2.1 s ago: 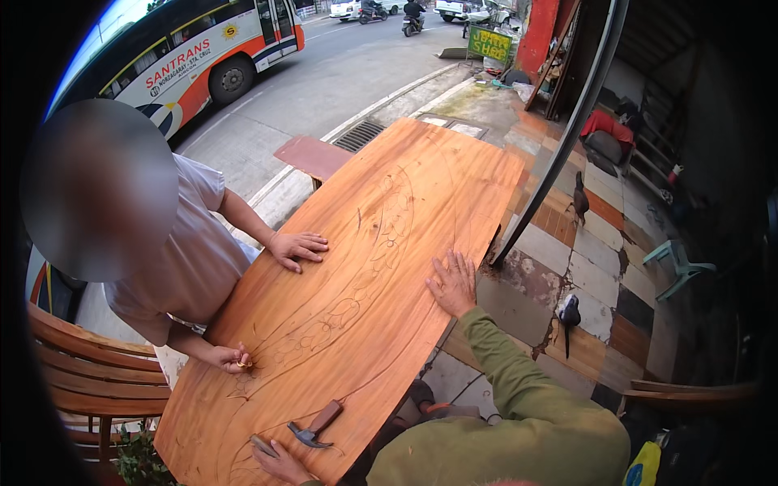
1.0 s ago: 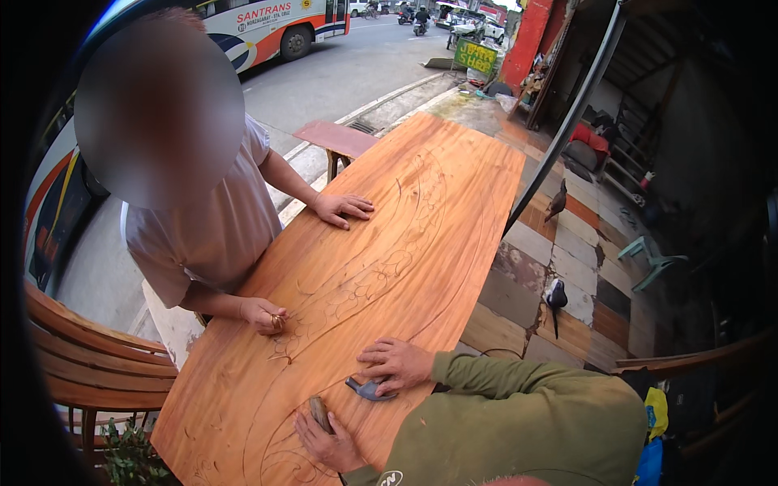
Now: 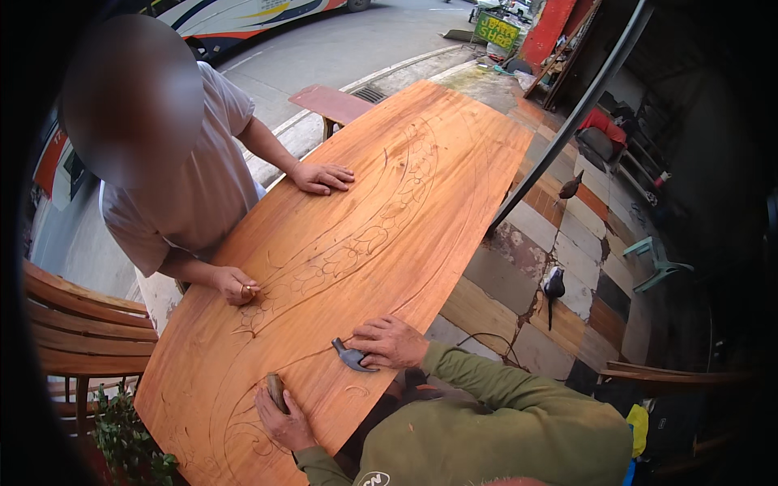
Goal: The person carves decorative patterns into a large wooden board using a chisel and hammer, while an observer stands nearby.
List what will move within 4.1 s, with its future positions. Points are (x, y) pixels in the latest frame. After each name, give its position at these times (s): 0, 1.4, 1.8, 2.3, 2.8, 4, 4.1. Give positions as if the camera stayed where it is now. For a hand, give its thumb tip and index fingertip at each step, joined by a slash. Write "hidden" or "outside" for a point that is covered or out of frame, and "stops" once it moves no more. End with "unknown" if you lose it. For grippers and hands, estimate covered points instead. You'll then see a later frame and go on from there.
claw hammer with wooden handle: (357, 355) (425, 286) (428, 280) (411, 266) (354, 251) (373, 215) (379, 211)
wood-handled carving chisel: (277, 394) (329, 289) (322, 281) (308, 279) stops
left hand: (284, 395)/(264, 390) (354, 288)/(333, 278) (344, 278)/(324, 271) (331, 272)/(312, 260) (325, 268)/(309, 261) stops
right hand: (367, 365)/(356, 347) (402, 298)/(414, 264) (404, 292)/(416, 258) (389, 282)/(402, 242) (339, 261)/(344, 230) (351, 238)/(355, 227) (363, 216)/(369, 212)

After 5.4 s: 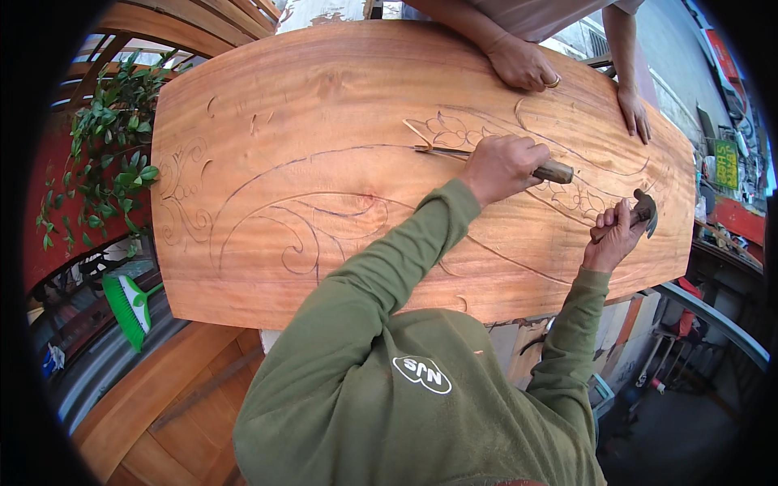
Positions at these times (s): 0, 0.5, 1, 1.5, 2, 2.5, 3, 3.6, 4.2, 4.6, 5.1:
claw hammer with wooden handle: (637, 215) (630, 215) (572, 187) (574, 190) (603, 191) (632, 202) (644, 204) (561, 175) (625, 184) (616, 175) (635, 178)
wood-handled carving chisel: (523, 165) (523, 164) (520, 165) (515, 162) (513, 157) (510, 157) (507, 151) (505, 148) (498, 147) (497, 144) (491, 142)
left hand: (538, 180)/(537, 163) (538, 179)/(536, 161) (536, 178)/(533, 160) (530, 175)/(525, 158) (530, 169)/(523, 151) (528, 170)/(520, 153) (528, 164)/(519, 148) (524, 159)/(517, 142) (517, 158)/(511, 142) (518, 154)/(509, 138) (515, 152)/(504, 137)
right hand: (628, 198)/(635, 197) (609, 191)/(624, 188) (604, 193)/(621, 193) (553, 190)/(586, 163) (580, 187)/(604, 170) (611, 190)/(635, 180) (617, 181)/(633, 178) (550, 174)/(567, 169) (605, 171)/(617, 169) (592, 166)/(609, 155) (608, 157)/(615, 164)

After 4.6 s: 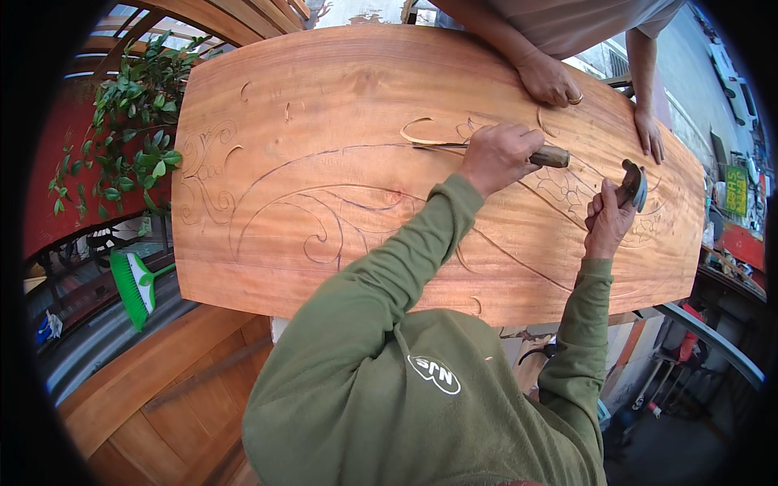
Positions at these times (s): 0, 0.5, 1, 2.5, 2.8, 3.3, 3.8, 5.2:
claw hammer with wooden handle: (628, 190) (646, 193) (635, 197) (588, 173) (557, 169) (562, 166) (586, 164) (624, 159)
wood-handled carving chisel: (519, 153) (514, 150) (516, 149) (503, 142) (502, 144) (499, 143) (493, 140) (483, 134)
left hand: (538, 164)/(531, 148) (535, 161)/(526, 147) (537, 155)/(527, 143) (520, 153)/(512, 137) (524, 152)/(516, 136) (520, 149)/(511, 133) (514, 148)/(503, 132) (505, 140)/(491, 127)
right hand: (606, 180)/(623, 170) (622, 172)/(628, 178) (618, 175)/(632, 174) (566, 174)/(590, 149) (553, 165)/(585, 147) (539, 171)/(571, 139) (558, 170)/(589, 138) (605, 146)/(617, 143)

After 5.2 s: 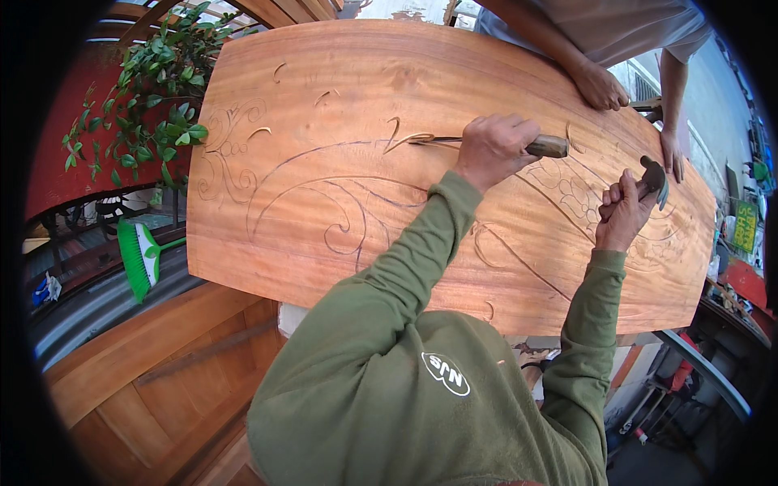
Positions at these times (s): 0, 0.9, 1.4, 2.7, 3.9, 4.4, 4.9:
claw hammer with wooden handle: (647, 185) (647, 193) (565, 167) (579, 258) (567, 265) (572, 268) (565, 261)
wood-handled carving chisel: (517, 145) (515, 141) (514, 144) (374, 104) (266, 130) (271, 128) (265, 133)
left hand: (536, 153)/(526, 139) (533, 150)/(523, 137) (532, 151)/(522, 136) (392, 119)/(361, 112) (276, 133)/(257, 119) (281, 134)/(266, 117) (273, 139)/(258, 125)
right hand: (630, 170)/(641, 169) (628, 170)/(636, 175) (551, 173)/(574, 154) (559, 259)/(595, 240) (544, 264)/(586, 250) (552, 263)/(592, 258) (544, 261)/(581, 252)

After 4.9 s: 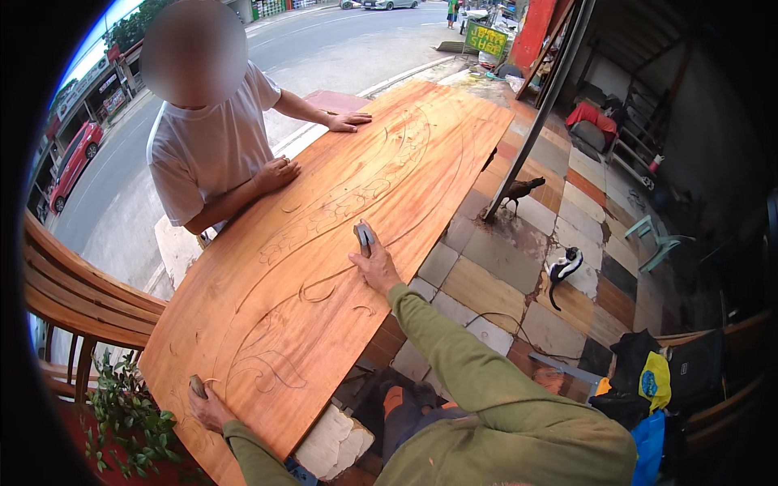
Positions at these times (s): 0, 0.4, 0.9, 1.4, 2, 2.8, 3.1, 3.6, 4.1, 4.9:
right hand: (353, 256)/(364, 224) (359, 249)/(365, 229) (357, 251)/(365, 244) (358, 250)/(359, 238) (359, 251)/(359, 239) (359, 252)/(360, 245) (353, 254)/(355, 249) stops

